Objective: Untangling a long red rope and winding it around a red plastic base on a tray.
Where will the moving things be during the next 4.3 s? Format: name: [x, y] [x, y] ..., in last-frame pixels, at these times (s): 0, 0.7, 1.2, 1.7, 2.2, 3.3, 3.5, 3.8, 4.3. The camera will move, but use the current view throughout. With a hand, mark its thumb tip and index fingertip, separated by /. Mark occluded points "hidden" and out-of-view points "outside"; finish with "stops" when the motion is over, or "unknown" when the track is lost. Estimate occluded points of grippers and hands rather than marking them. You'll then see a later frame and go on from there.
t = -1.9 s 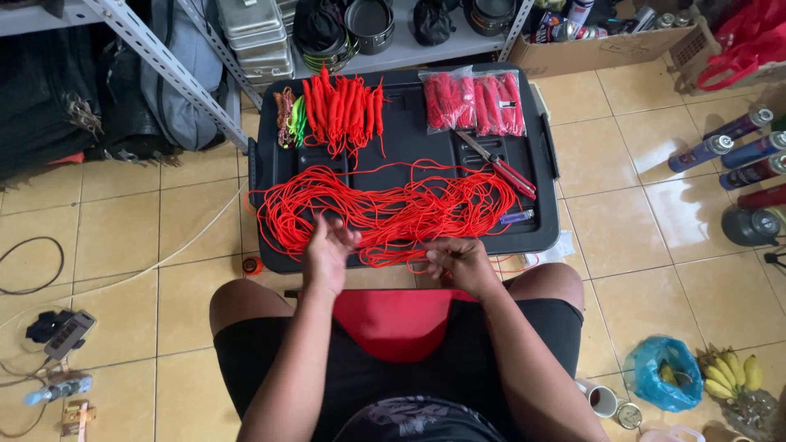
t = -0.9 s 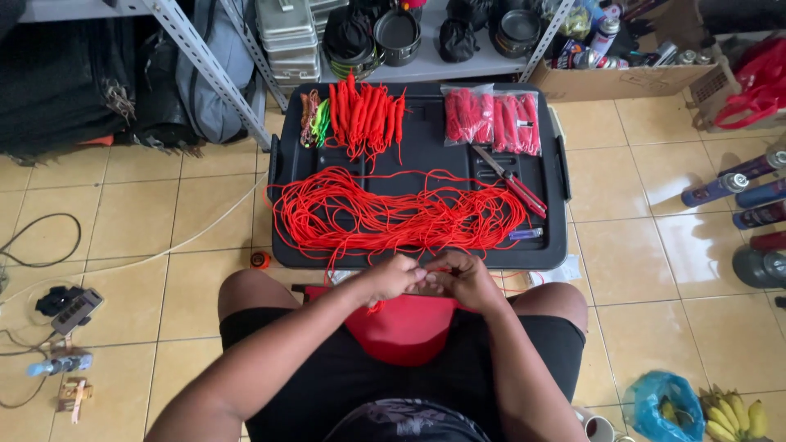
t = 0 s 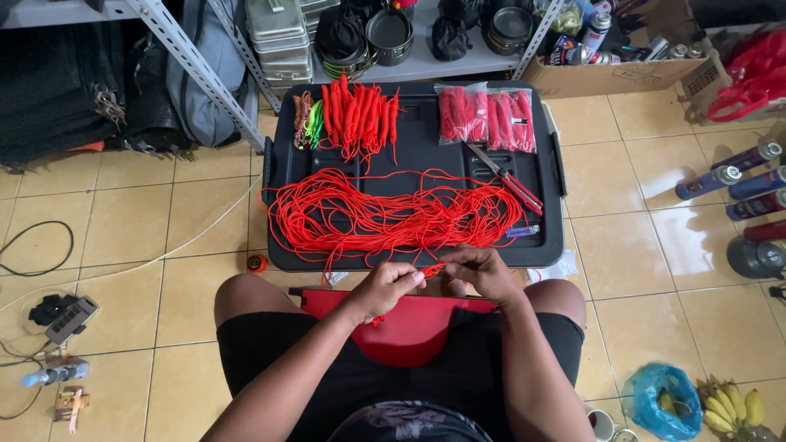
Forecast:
small red rope bundle: [405, 285] [413, 268] [403, 278] [407, 269] [424, 292] [289, 242] [303, 241] [358, 245] [415, 273]
left hand: [421, 276]/[424, 286] [429, 261]/[436, 273] [409, 280]/[408, 287] [412, 268]/[416, 274] [421, 291]/[425, 295] [280, 233]/[283, 226] [292, 223]/[305, 228] [363, 241]/[368, 239] [415, 269]/[422, 275]
right hand: [446, 270]/[442, 260] [428, 273]/[428, 274] [423, 281]/[417, 276] [426, 287]/[418, 285] [429, 278]/[429, 281] [752, 137]/[725, 119] [729, 148]/[771, 88] [547, 215]/[548, 200] [419, 275]/[413, 257]

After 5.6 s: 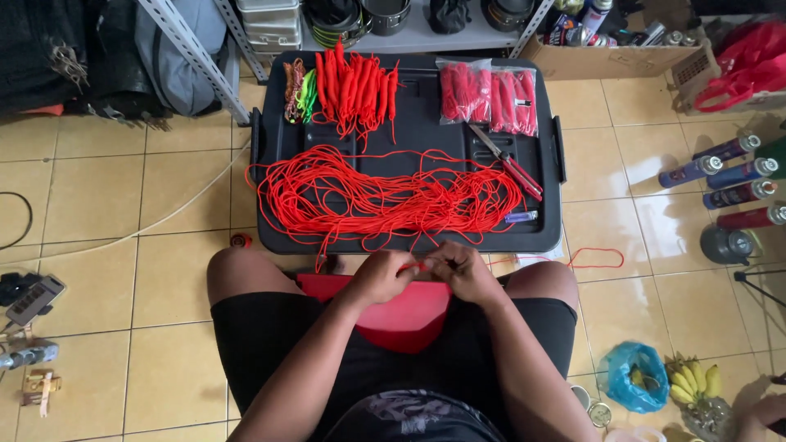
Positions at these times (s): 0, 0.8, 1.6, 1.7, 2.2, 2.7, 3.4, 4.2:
small red rope bundle: [408, 266] [408, 255] [399, 249] [398, 251] [416, 263] [396, 256] [373, 244] [406, 250]
left hand: [415, 271]/[416, 271] [412, 256]/[415, 254] [405, 250]/[406, 250] [403, 253]/[403, 250] [417, 270]/[422, 265] [403, 259]/[406, 255] [381, 243]/[388, 249] [407, 251]/[414, 248]
right hand: [427, 265]/[424, 265] [422, 265]/[426, 254] [420, 267]/[418, 263] [417, 278]/[416, 272] [426, 266]/[427, 264] [440, 242]/[440, 243] [506, 223]/[503, 230] [419, 253]/[420, 252]

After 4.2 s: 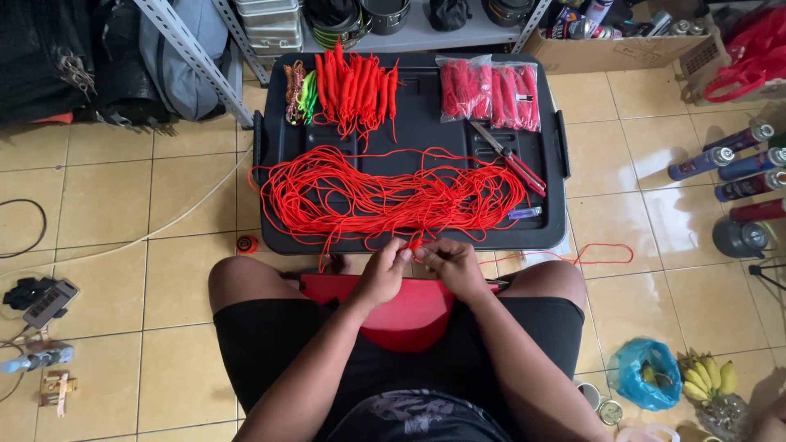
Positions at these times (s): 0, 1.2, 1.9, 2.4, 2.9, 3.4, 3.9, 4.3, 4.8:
small red rope bundle: [407, 250] [393, 269] [379, 268] [373, 268] [383, 276] [397, 264] [387, 262] [378, 266] [404, 258]
left hand: [408, 251]/[414, 248] [384, 228]/[393, 238] [367, 223]/[380, 228] [354, 224]/[368, 227] [378, 225]/[390, 234] [404, 240]/[412, 253] [392, 234]/[400, 243] [383, 233]/[392, 243] [407, 246]/[415, 252]
right hand: [420, 252]/[420, 252] [402, 276]/[395, 261] [385, 284]/[386, 281] [385, 282]/[381, 280] [396, 286]/[390, 281] [416, 264]/[414, 261] [425, 256]/[424, 257] [427, 272]/[431, 272] [421, 255]/[419, 249]

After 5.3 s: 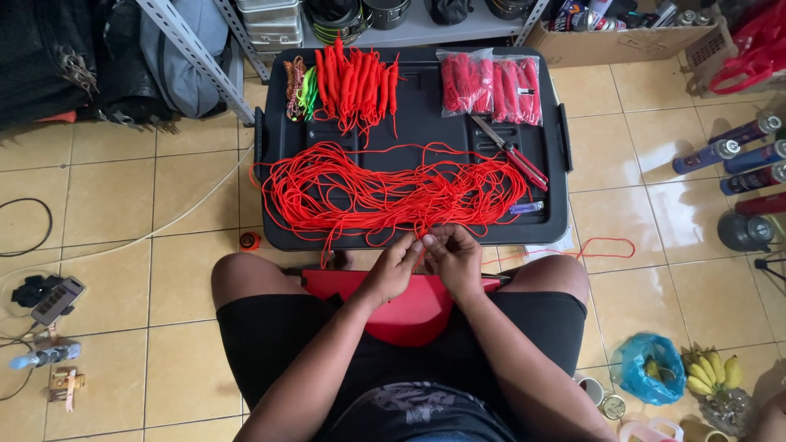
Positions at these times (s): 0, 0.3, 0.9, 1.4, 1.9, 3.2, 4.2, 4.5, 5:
small red rope bundle: [414, 246] [418, 248] [418, 255] [418, 255] [417, 255] [420, 268] [411, 280] [413, 289] [397, 283]
left hand: [424, 242]/[436, 242] [423, 243]/[436, 245] [426, 255]/[426, 271] [421, 255]/[419, 270] [419, 255]/[419, 268] [421, 270]/[419, 283] [394, 273]/[404, 248] [444, 244]/[442, 272] [439, 254]/[432, 268]
right hand: [422, 239]/[428, 233] [426, 240]/[434, 233] [441, 259]/[447, 222] [442, 259]/[447, 225] [433, 263]/[437, 252] [421, 285]/[410, 243] [432, 272]/[427, 267] [430, 274]/[426, 273] [437, 261]/[433, 255]

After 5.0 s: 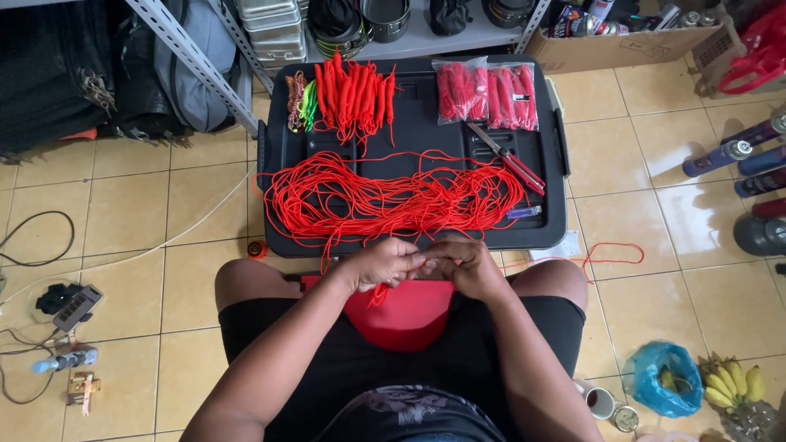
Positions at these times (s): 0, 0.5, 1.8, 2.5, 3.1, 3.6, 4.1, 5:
small red rope bundle: [388, 285] [397, 257] [405, 264] [411, 255] [415, 252] [325, 212] [404, 247] [407, 266]
left hand: [429, 257]/[422, 270] [404, 254]/[408, 266] [408, 265]/[397, 274] [412, 257]/[408, 263] [414, 255]/[416, 249] [325, 220]/[323, 215] [403, 250]/[410, 239] [415, 255]/[417, 262]
right hand: [426, 263]/[422, 257] [438, 265]/[435, 263] [421, 275]/[417, 275] [419, 276]/[417, 278] [426, 262]/[428, 268] [482, 227]/[485, 224] [411, 243]/[407, 235] [417, 257]/[417, 248]

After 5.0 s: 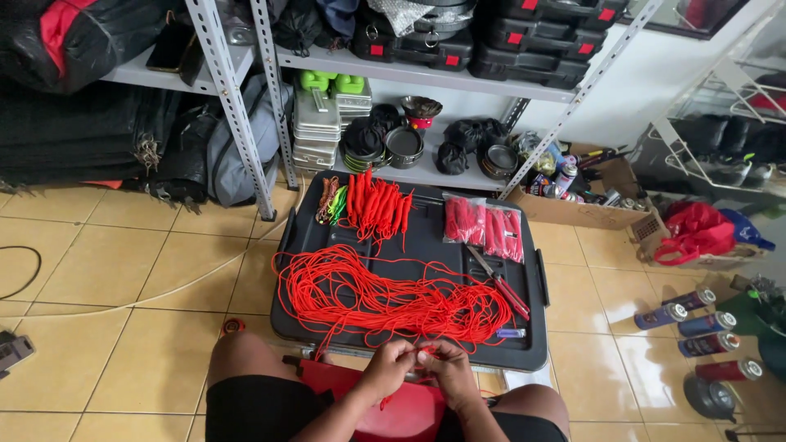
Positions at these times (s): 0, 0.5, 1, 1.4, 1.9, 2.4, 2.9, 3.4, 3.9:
small red rope bundle: [410, 363] [405, 360] [407, 345] [412, 347] [414, 345] [406, 347] [406, 337] [405, 339] [418, 360]
left hand: [421, 353]/[422, 360] [416, 349]/[413, 360] [405, 341]/[413, 344] [416, 348]/[420, 347] [414, 344]/[419, 340] [411, 347]/[410, 349] [408, 336]/[408, 339] [401, 344]/[401, 343] [413, 361]/[417, 360]
right hand: [420, 356]/[421, 347] [414, 350]/[415, 345] [415, 343]/[421, 363] [421, 338]/[426, 363] [419, 341]/[425, 359] [418, 342]/[419, 359] [420, 346]/[415, 350] [426, 362]/[422, 351] [423, 366]/[422, 361]

